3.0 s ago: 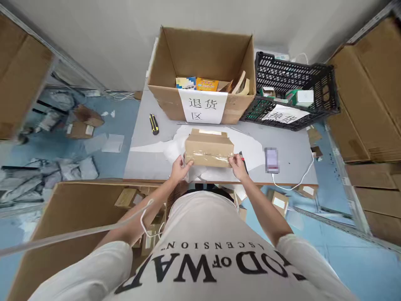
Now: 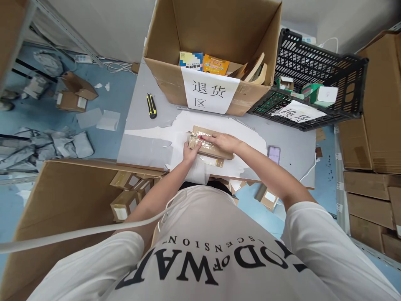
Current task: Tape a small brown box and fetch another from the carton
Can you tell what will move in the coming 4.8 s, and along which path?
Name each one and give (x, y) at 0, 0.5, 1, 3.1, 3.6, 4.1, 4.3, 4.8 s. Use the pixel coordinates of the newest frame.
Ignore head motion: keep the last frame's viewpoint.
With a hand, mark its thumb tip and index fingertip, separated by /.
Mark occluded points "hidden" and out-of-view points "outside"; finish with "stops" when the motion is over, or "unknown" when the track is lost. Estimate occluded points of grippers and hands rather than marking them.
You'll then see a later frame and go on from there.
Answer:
small brown taped box: (211, 144) (212, 143) (212, 144) (266, 252) (248, 221) (233, 197) stops
red and black utility knife: hidden (237, 147) (253, 155) (246, 161) stops

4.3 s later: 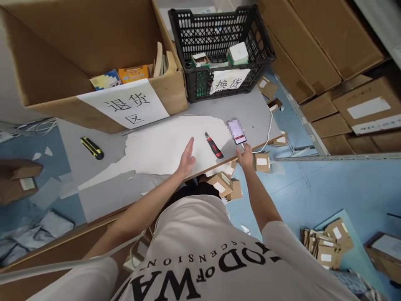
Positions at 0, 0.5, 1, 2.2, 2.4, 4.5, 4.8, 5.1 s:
small brown box with white label and yellow tape: hidden hidden hidden (154, 245) (154, 245) (150, 229) (153, 226) (148, 232)
left hand: (193, 158)/(194, 139) (163, 168)/(159, 151) (149, 167)/(140, 151) outside outside (149, 243)/(152, 237) (153, 240)/(155, 232) (149, 247)/(150, 238)
right hand: (237, 148)/(242, 144) (229, 138)/(234, 134) (202, 130)/(205, 120) (100, 248)/(92, 232) (93, 269)/(85, 254) (141, 215)/(150, 217) (146, 210)/(151, 215) (142, 216)/(146, 221)

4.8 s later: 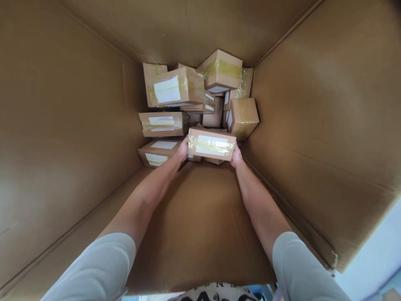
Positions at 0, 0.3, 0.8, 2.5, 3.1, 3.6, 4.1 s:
small brown box with white label and yellow tape: (212, 145) (212, 146) (238, 260) outside outside outside outside
left hand: (190, 136)/(198, 138) (188, 136)/(198, 138) (107, 172)/(164, 158) outside outside outside outside/(369, 295)
right hand: (236, 141)/(224, 142) (236, 141)/(226, 142) (334, 212)/(301, 181) outside outside outside outside

